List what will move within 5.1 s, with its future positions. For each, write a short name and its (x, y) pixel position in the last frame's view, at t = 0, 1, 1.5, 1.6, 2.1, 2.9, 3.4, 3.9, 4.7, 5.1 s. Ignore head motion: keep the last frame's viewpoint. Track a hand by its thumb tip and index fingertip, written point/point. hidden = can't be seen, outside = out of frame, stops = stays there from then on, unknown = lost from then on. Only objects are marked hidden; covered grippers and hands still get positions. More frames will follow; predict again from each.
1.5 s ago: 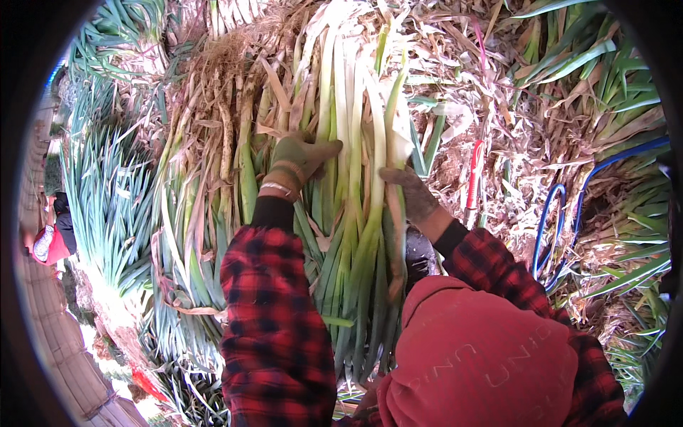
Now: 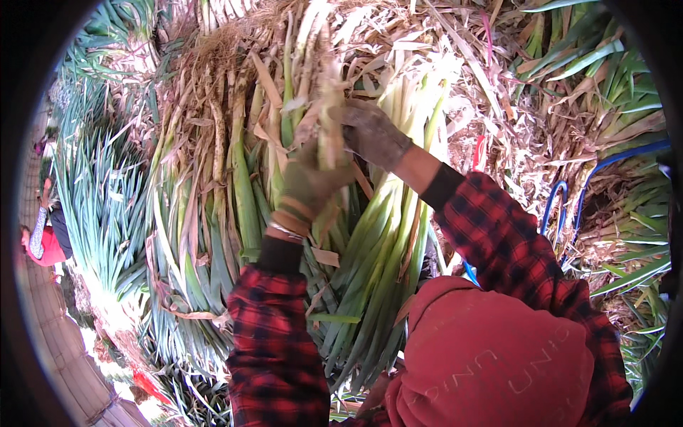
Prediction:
small bunch of thin unpeeled green onions: hidden (348, 162) (363, 161) (349, 158) (368, 150) (331, 148) (335, 147) (318, 152) (348, 170) (242, 240)
bunch of unpeeled green onions: (326, 171) (211, 186) (258, 188) (249, 189) (228, 188) (236, 191) (246, 198) (244, 207) (246, 215) (201, 318)
left hand: (350, 165)/(328, 141) (210, 159)/(198, 149) (298, 145)/(297, 125) (284, 145)/(280, 127) (241, 140)/(229, 136) (247, 123)/(247, 121) (248, 136)/(246, 122) (254, 141)/(240, 130) (244, 161)/(240, 129) (204, 393)/(175, 384)
right hand: (335, 108)/(330, 111) (333, 107)/(330, 107) (361, 107)/(355, 107) (338, 101)/(333, 98) (344, 83)/(355, 77) (309, 70)/(304, 74) (316, 66)/(301, 66) (286, 80)/(283, 88) (342, 113)/(339, 115) (147, 151)/(136, 129)

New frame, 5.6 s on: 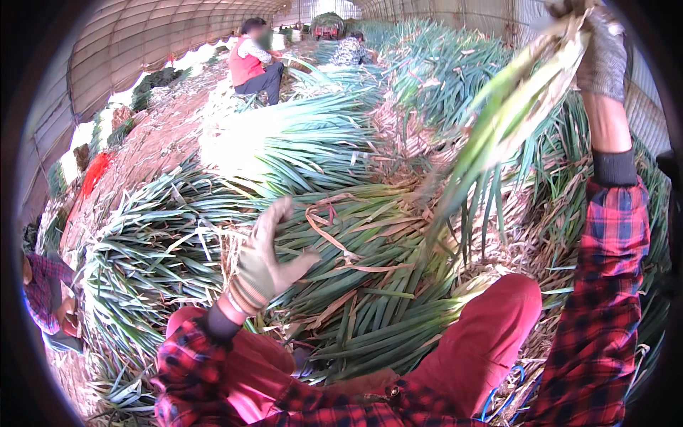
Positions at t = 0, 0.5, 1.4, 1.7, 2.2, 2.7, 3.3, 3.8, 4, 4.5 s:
red air blow gun with blue hose: (495, 326) (495, 326) (495, 326) (495, 326) (495, 326) (495, 326) (490, 337) (455, 324) (456, 318) (457, 300)
small bunch of thin unpeeled green onions: (512, 112) (323, 178) (127, 312) (171, 315) hidden hidden hidden hidden hidden hidden
left hand: (312, 255)/(287, 200) (304, 211)/(303, 156) (136, 304)/(130, 293) (180, 308)/(171, 302) (235, 243)/(235, 239) (369, 313)/(366, 309) (441, 321)/(438, 311) (459, 307)/(455, 307) (452, 296)/(446, 293) (437, 296)/(441, 276)
right hand: (587, 8)/(578, 0) (423, 100)/(389, 98) (335, 260)/(335, 263) (374, 245)/(376, 249) (530, 307)/(528, 308) (470, 361)/(477, 360) (476, 339)/(482, 336) (446, 321)/(447, 311) (445, 330)/(447, 318) (450, 314)/(456, 307)

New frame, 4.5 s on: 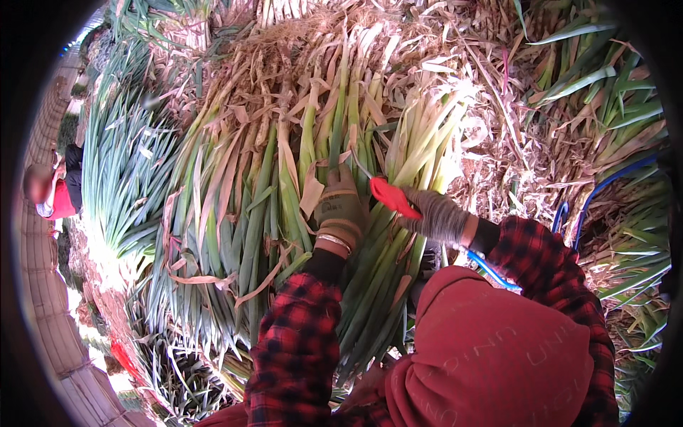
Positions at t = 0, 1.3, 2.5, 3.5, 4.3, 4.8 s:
red air blow gun with blue hose: (393, 197) (397, 54) (365, 201) (356, 89) (375, 217) (361, 101)
long green onion: (337, 149) (336, 123) (346, 165) stops
few green onions with loose skins: hidden hidden (308, 162) (306, 162) (319, 178) (330, 171)
left hand: (364, 198)/(345, 165) (368, 165)/(346, 140) (314, 189)/(292, 157) (314, 192)/(293, 159) (334, 195)/(308, 195) (343, 195)/(316, 192)
right hand: (400, 219)/(403, 194) (389, 70)/(400, 71) (372, 224)/(371, 204) (357, 108)/(366, 94) (385, 246)/(377, 213) (360, 124)/(369, 115)

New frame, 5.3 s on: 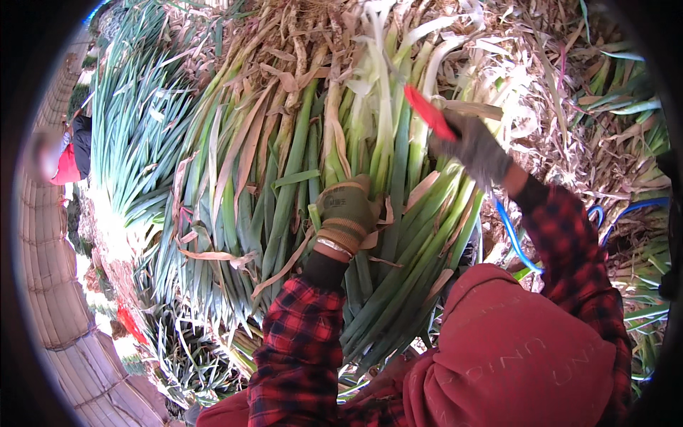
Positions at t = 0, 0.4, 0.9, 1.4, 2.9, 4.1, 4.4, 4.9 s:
red air blow gun with blue hose: (428, 112) (450, 182) (441, 205) (435, 231) (450, 182) (435, 199) (438, 132) (435, 59)
few green onions with loose skins: (368, 165) (406, 163) (406, 163) (406, 163) hidden hidden hidden hidden
long green onion: (333, 160) (333, 160) (354, 168) (370, 180) (435, 233) stops
pair of thick green onions: hidden hidden hidden (313, 149) (313, 149) (351, 190) (354, 184) (366, 191)
left hand: (382, 196)/(362, 193) (398, 219)/(389, 211) (358, 172)/(337, 163) (374, 198)/(347, 182) (389, 197)/(375, 185) (340, 218)/(337, 216) (347, 224)/(339, 220) (367, 227)/(351, 217)
right hand: (428, 149)/(433, 126) (451, 221)/(451, 173) (443, 239)/(441, 194) (444, 268)/(436, 229) (453, 220)/(451, 172) (442, 234)/(442, 208) (440, 161)/(449, 150) (435, 84)/(447, 78)

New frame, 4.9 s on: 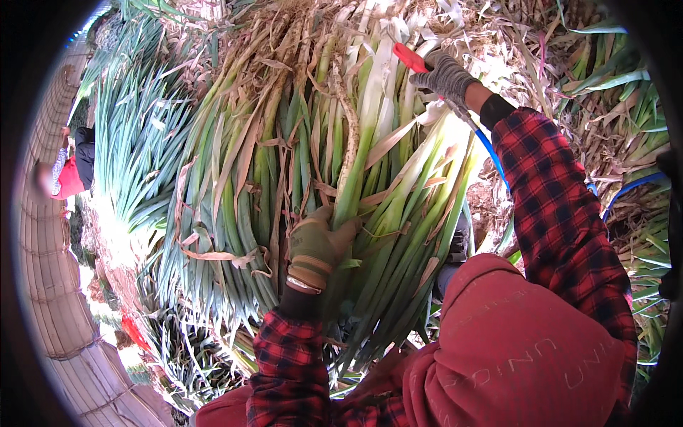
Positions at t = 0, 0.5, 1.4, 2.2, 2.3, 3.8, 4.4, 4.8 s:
red air blow gun with blue hose: (411, 59) (444, 137) (429, 130) (440, 129) (440, 135) (444, 168) (427, 197) (444, 189)
pair of thick green onions: (350, 187) (366, 184) hidden hidden hidden hidden hidden hidden
green onion with long white stalk: (347, 160) (317, 187) (371, 171) (370, 170) (370, 170) (380, 197) (395, 206) (395, 206)
few thick green onions: hidden hidden hidden hidden hidden (300, 141) (295, 142) (324, 165)
left hand: (353, 220)/(339, 213) (317, 207)/(320, 201) (379, 182)/(366, 175) (380, 181)/(347, 160) (381, 181)/(350, 160) (389, 227)/(372, 213) (313, 135)/(295, 129) (336, 156)/(330, 152)
right hand: (412, 82)/(424, 76) (445, 173)/(450, 153) (432, 161)/(439, 148) (437, 156)/(439, 140) (439, 166)/(441, 149) (447, 193)/(454, 177) (432, 229)/(433, 195) (443, 221)/(443, 191)

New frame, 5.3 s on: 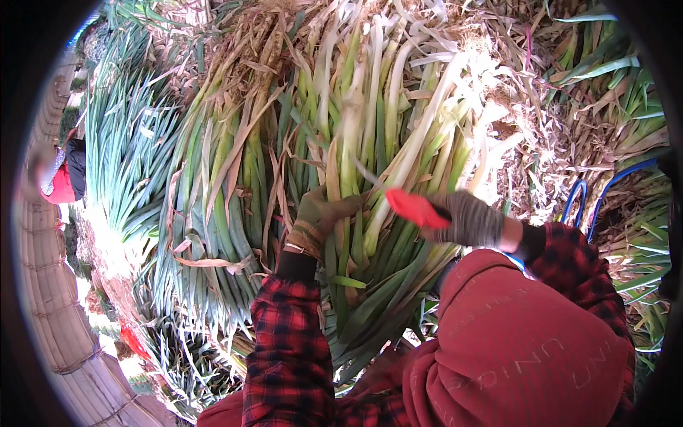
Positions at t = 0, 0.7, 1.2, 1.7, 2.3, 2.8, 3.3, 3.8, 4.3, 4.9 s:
red air blow gun with blue hose: (415, 209) (399, 91) (416, 73) (387, 212) (409, 188) (399, 209) (414, 128) (428, 83) (398, 194) (397, 195)
pair of thick green onions: hidden hidden (250, 161) (246, 146) (308, 157) (295, 191) (306, 184) (314, 192) (324, 187) (324, 187)
few unpeeled green onions: hidden hidden hidden hidden hidden (239, 170) (239, 170) (239, 170) (245, 154) (259, 174)
left hand: (360, 200)/(355, 192) (363, 202)/(358, 192) (352, 204)/(338, 193) (257, 153)/(236, 140) (307, 165)/(292, 156) (303, 206)/(297, 214) (306, 198)/(305, 211) (315, 214)/(312, 211) (263, 162)/(229, 151) (273, 182)/(257, 179)
right hand: (422, 234)/(423, 213) (406, 115)/(419, 109) (412, 104)/(423, 98) (400, 243)/(393, 207) (416, 222)/(420, 201) (408, 244)/(409, 221) (415, 157)/(434, 151) (421, 108)/(438, 114) (403, 230)/(409, 203) (405, 232)/(408, 207)

